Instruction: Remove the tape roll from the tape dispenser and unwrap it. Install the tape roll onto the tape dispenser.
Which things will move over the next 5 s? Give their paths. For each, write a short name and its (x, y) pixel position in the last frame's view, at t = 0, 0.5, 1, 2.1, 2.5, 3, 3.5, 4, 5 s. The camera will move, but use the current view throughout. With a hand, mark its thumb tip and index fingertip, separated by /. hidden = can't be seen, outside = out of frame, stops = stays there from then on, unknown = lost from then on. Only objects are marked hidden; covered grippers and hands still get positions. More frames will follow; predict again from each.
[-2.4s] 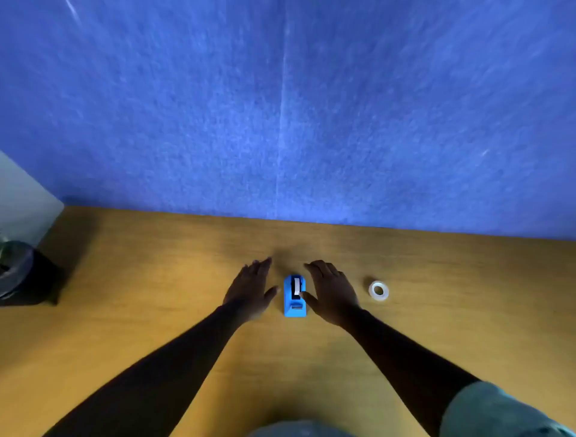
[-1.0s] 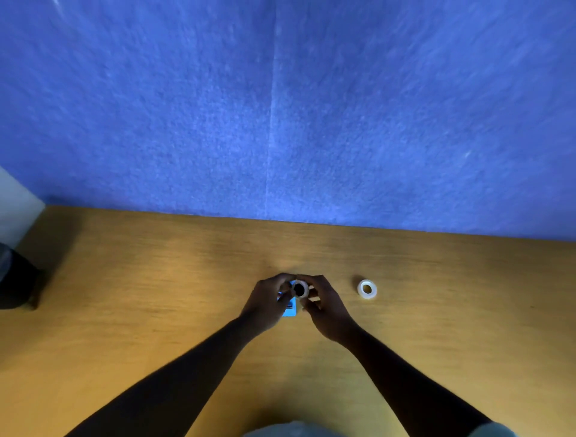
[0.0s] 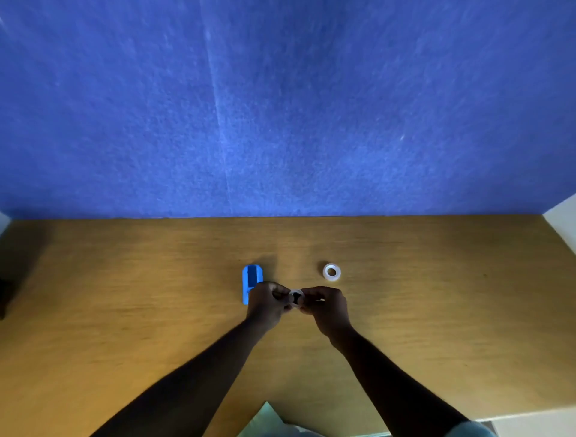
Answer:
thin white tape roll: (296, 297) (301, 290) (294, 308) (282, 340) stops
thicker white tape roll: (332, 272) (332, 272) (332, 272) (332, 272) (329, 272) (327, 278) (315, 273) (289, 283) (272, 292)
small black spindle hub: (296, 297) (300, 290) (301, 271) (301, 271) (301, 271) (299, 273) (296, 276) (275, 283) (262, 294)
left hand: (293, 299)/(290, 297) (298, 291)/(294, 292) (298, 301)/(293, 300) (292, 350)/(292, 317) (296, 291)/(302, 269) (293, 277)/(309, 264) (299, 281)/(296, 271) (279, 290)/(276, 273) (266, 304)/(266, 290)
right hand: (297, 302)/(300, 296) (304, 292)/(306, 287) (292, 312)/(297, 305) (307, 311)/(311, 296) (320, 287)/(323, 270) (331, 283)/(322, 269) (313, 279)/(310, 261) (287, 291)/(286, 271) (271, 308)/(276, 280)

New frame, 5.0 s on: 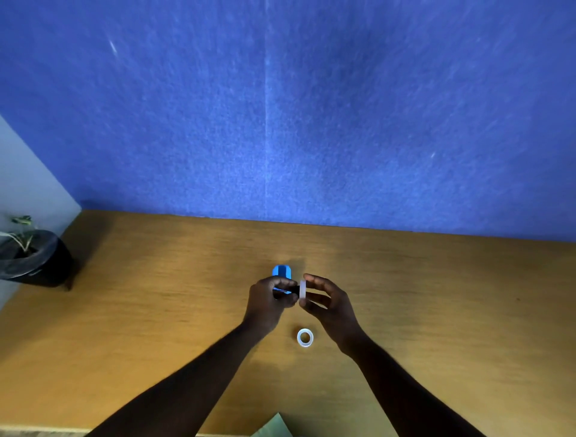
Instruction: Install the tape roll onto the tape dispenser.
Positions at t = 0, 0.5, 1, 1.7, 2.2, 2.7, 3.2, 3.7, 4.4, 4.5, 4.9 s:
thicker white tape roll: (302, 290) (299, 289) (299, 288) (301, 287) (298, 286) (297, 284) (292, 282) (291, 268) (284, 265) stops
left hand: (297, 299)/(298, 286) (296, 294)/(298, 284) (291, 289)/(295, 282) (292, 290)/(297, 282) (295, 289)/(295, 282) (295, 286)/(293, 279) (287, 285)/(287, 277) (275, 272)/(278, 266) (277, 280)/(278, 261) stops
right hand: (302, 302)/(307, 278) (300, 303)/(303, 277) (302, 301)/(299, 274) (296, 301)/(304, 274) (294, 301)/(300, 274) (295, 299)/(299, 272) (289, 297)/(292, 273) (288, 283)/(291, 261) (282, 277)/(285, 259) stops

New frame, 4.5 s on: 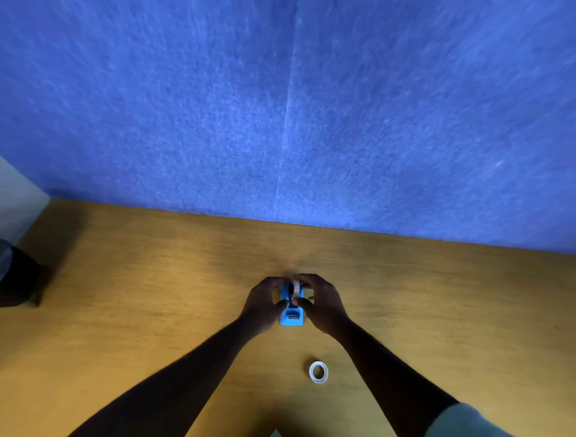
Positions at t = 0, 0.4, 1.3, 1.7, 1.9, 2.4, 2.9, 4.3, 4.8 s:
left hand: (286, 301)/(287, 280) (286, 301)/(288, 282) (291, 290)/(296, 281) stops
right hand: (294, 300)/(297, 277) (294, 301)/(296, 279) (307, 293)/(308, 286) (296, 293)/(296, 307) (292, 297)/(295, 306) (290, 302)/(293, 306) (296, 300)/(293, 307) (293, 299)/(290, 304) (291, 300)/(294, 306)

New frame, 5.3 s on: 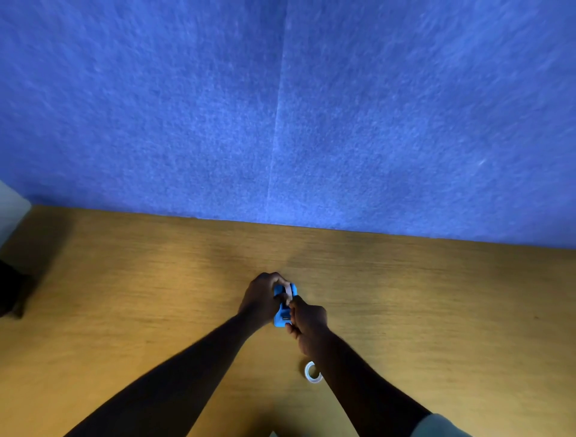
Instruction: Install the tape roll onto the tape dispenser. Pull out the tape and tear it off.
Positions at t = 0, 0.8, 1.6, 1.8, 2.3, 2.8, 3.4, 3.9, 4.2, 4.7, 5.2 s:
blue tape dispenser: (284, 307) (286, 306) (276, 350) (269, 371) (272, 386) (273, 392) stops
thicker white tape roll: (289, 293) (289, 295) (285, 350) (278, 371) (281, 383) (277, 385) stops
left hand: (286, 296)/(287, 286) (278, 302)/(270, 265) (278, 363)/(277, 331) (269, 382)/(269, 354) (272, 379)/(263, 369) (275, 374)/(262, 382) (268, 387)/(267, 381) (272, 381)/(267, 375) (281, 384)/(267, 380) (274, 389)/(265, 381) (282, 389)/(265, 380)
right hand: (290, 301)/(287, 308) (305, 312)/(282, 279) (275, 366)/(285, 334) (270, 386)/(278, 353) (270, 393)/(283, 360) (284, 384)/(286, 385) (285, 384)/(284, 380) stops

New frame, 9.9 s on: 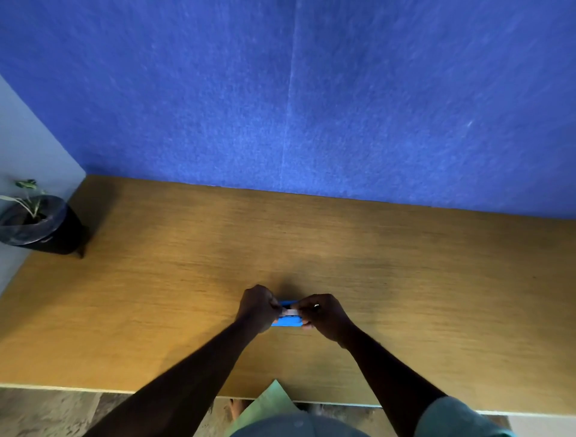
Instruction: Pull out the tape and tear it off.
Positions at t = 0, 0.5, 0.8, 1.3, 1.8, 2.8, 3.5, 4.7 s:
right hand: (300, 311)/(294, 307) (300, 314)/(303, 320) (296, 312)/(302, 323) (305, 313)/(304, 324) (297, 309)/(302, 321) (300, 306)/(304, 313) (296, 312)/(300, 318) (313, 311)/(308, 318)

